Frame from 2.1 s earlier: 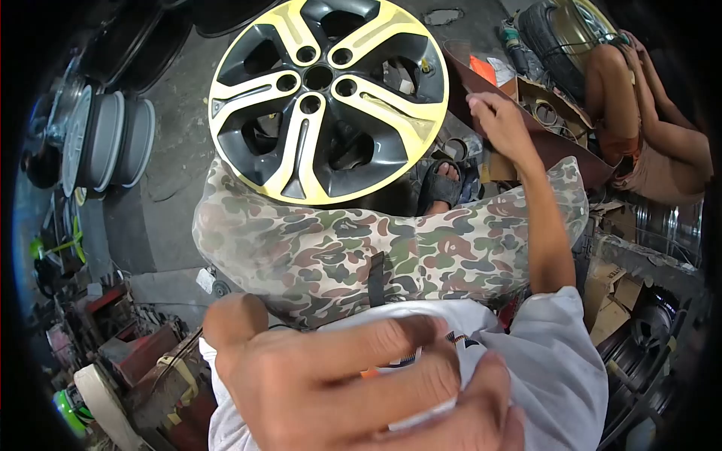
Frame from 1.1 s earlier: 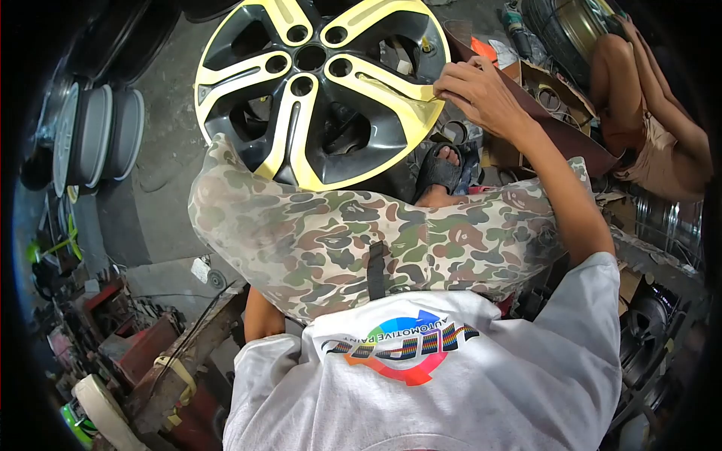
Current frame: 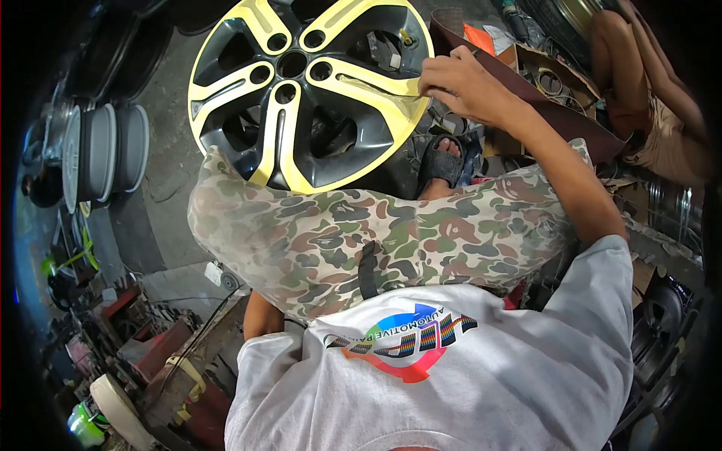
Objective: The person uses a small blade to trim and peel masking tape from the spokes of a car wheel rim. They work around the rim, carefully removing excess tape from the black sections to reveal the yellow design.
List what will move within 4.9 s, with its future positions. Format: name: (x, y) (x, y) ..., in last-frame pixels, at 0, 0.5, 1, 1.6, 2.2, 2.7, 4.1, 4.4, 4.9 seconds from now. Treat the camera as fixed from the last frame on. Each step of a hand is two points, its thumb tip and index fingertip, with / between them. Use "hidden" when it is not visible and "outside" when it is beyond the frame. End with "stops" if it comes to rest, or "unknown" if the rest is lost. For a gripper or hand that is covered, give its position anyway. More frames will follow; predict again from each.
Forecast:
left hand: (202, 208)/(214, 202) (204, 208)/(217, 201) (203, 209)/(215, 202) (158, 221)/(165, 211) (407, 104)/(401, 95) (404, 128)/(411, 103) (435, 161)/(434, 129) (435, 163)/(434, 135) (431, 140)/(426, 117)
right hand: (430, 93)/(429, 90) (435, 90)/(432, 84) (434, 93)/(433, 92) (441, 103)/(438, 93) (434, 101)/(435, 92) (437, 100)/(435, 90) (439, 97)/(430, 88) (440, 99)/(432, 90) (443, 104)/(432, 93)

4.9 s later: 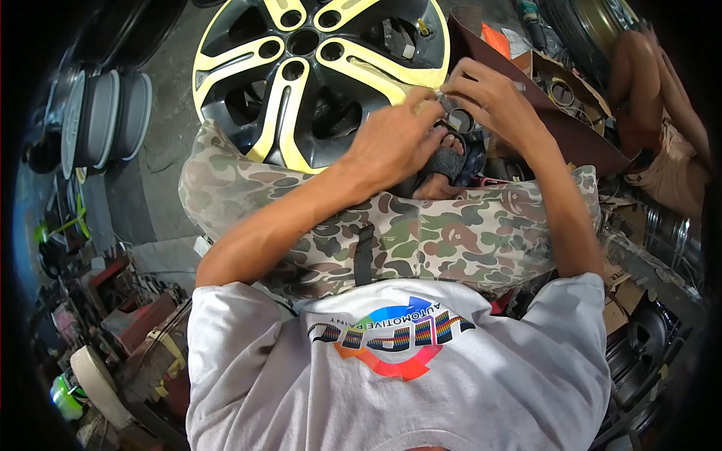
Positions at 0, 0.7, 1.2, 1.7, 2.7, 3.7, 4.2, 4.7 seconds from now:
left hand: (441, 137)/(439, 113) (430, 145)/(422, 137) (423, 142)/(415, 136) (421, 139)/(413, 128) (423, 128)/(416, 115) (430, 156)/(413, 150) stops
right hand: (457, 102)/(448, 89) (458, 103)/(459, 99) (450, 91)/(447, 86) (444, 98)/(444, 93) (454, 110)/(454, 104) (440, 110)/(438, 103) stops

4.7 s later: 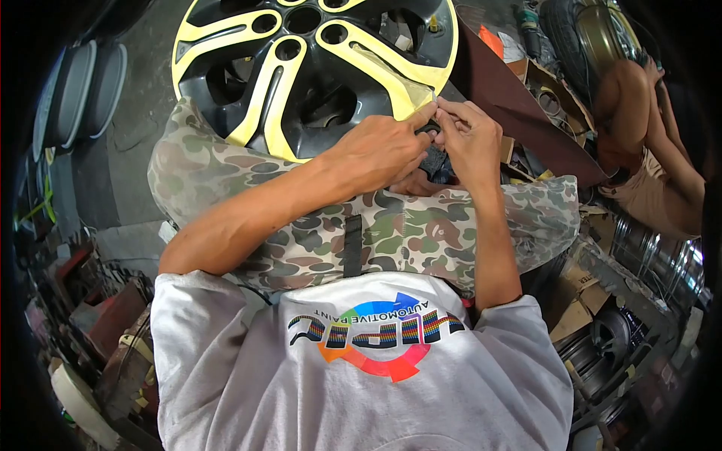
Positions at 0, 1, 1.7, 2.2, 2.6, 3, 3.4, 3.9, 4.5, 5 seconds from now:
left hand: (422, 157)/(407, 149) (421, 160)/(405, 154) (423, 156)/(407, 150) (424, 159)/(410, 151) (417, 158)/(403, 152) (420, 162)/(407, 154) (422, 159)/(408, 152) (420, 162)/(406, 152) (414, 164)/(402, 156) (410, 169)/(399, 161)

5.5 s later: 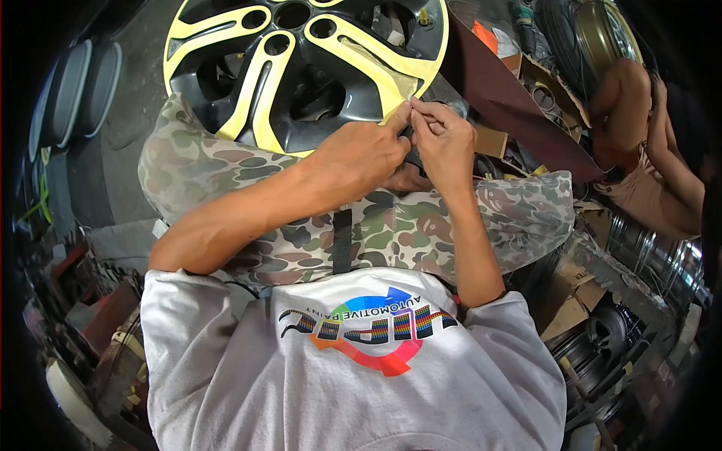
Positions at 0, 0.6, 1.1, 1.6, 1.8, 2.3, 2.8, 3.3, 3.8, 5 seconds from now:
black wheel rim with yellow masking tape: (291, 15) (291, 15) (291, 15) (291, 15) (291, 15) (291, 15) (291, 15) (291, 15) (298, 12) (307, 46)
small metal blade: (411, 100) (412, 104) (417, 112) (438, 111) (438, 114) (496, 97) (477, 99) (480, 109) (402, 133) (462, 79)
left hand: (393, 161)/(386, 153) (392, 169)/(381, 162) (390, 170)/(391, 158) (131, 44)/(140, 44) (151, 153)/(160, 159) (135, 180)/(154, 183) (143, 165)/(161, 172) (125, 133)/(143, 144) outside (419, 127)/(391, 104)
right hand: (414, 113)/(413, 104) (418, 117)/(415, 107) (419, 124)/(421, 117) (439, 123)/(444, 124) (439, 125)/(442, 127) (495, 113)/(494, 111) (479, 112)/(477, 111) (477, 120)/(474, 128) (380, 132)/(374, 150) (467, 101)/(470, 82)

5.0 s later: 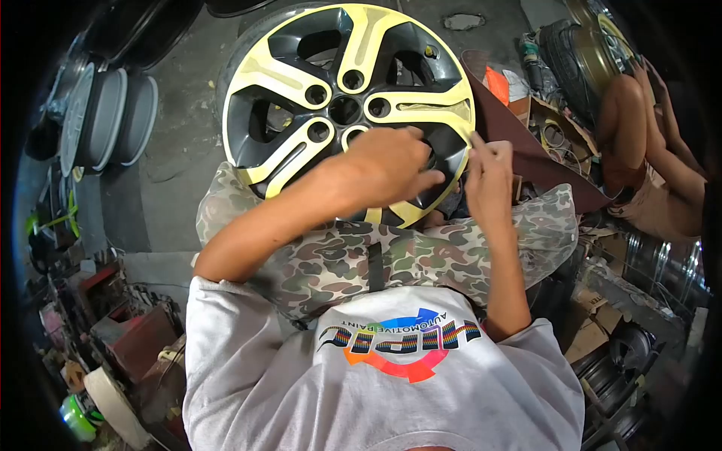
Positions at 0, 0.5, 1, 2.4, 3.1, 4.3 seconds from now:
small metal blade: (468, 133) (412, 120) (408, 119) (415, 117) (425, 117) (433, 118)
left hand: (434, 177)/(413, 160) (410, 192)/(393, 179) (404, 188)/(389, 176) (408, 185)/(401, 172) (415, 183)/(410, 170) (424, 181)/(418, 171)
right hand: (473, 151)/(474, 134) (424, 134)/(424, 124) (418, 130)/(418, 127) (426, 128)/(426, 127) (435, 125)/(435, 122) (444, 127)/(447, 126)

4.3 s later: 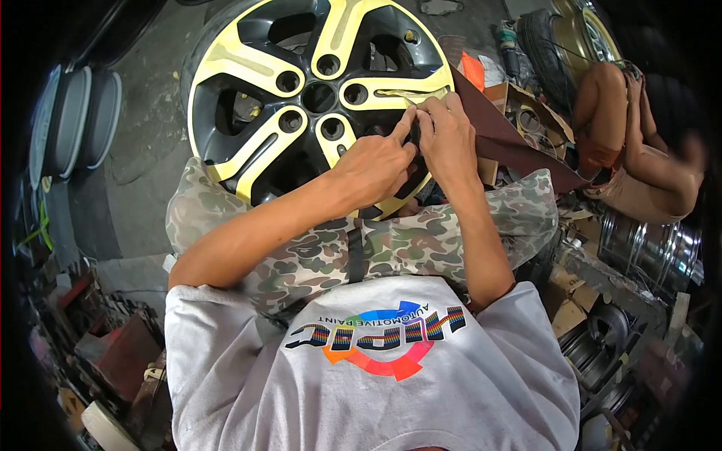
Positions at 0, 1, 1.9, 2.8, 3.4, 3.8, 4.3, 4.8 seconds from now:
small metal blade: (411, 103) (424, 104) (422, 102) (415, 106) (411, 101) (453, 113) (436, 115) (432, 105)
left hand: (401, 168)/(394, 158) (403, 167)/(406, 154) (404, 167)/(407, 154) (379, 96)/(376, 90) (394, 93)/(396, 86) (402, 99)/(406, 78) (412, 86)/(408, 83) (408, 81)/(408, 80)
right hand: (423, 112)/(425, 111) (434, 112)/(436, 112) (432, 111)/(434, 111) (422, 115)/(428, 111) (418, 106)/(421, 102) (459, 123)/(461, 120) (442, 128)/(445, 120) (437, 126)/(440, 116)

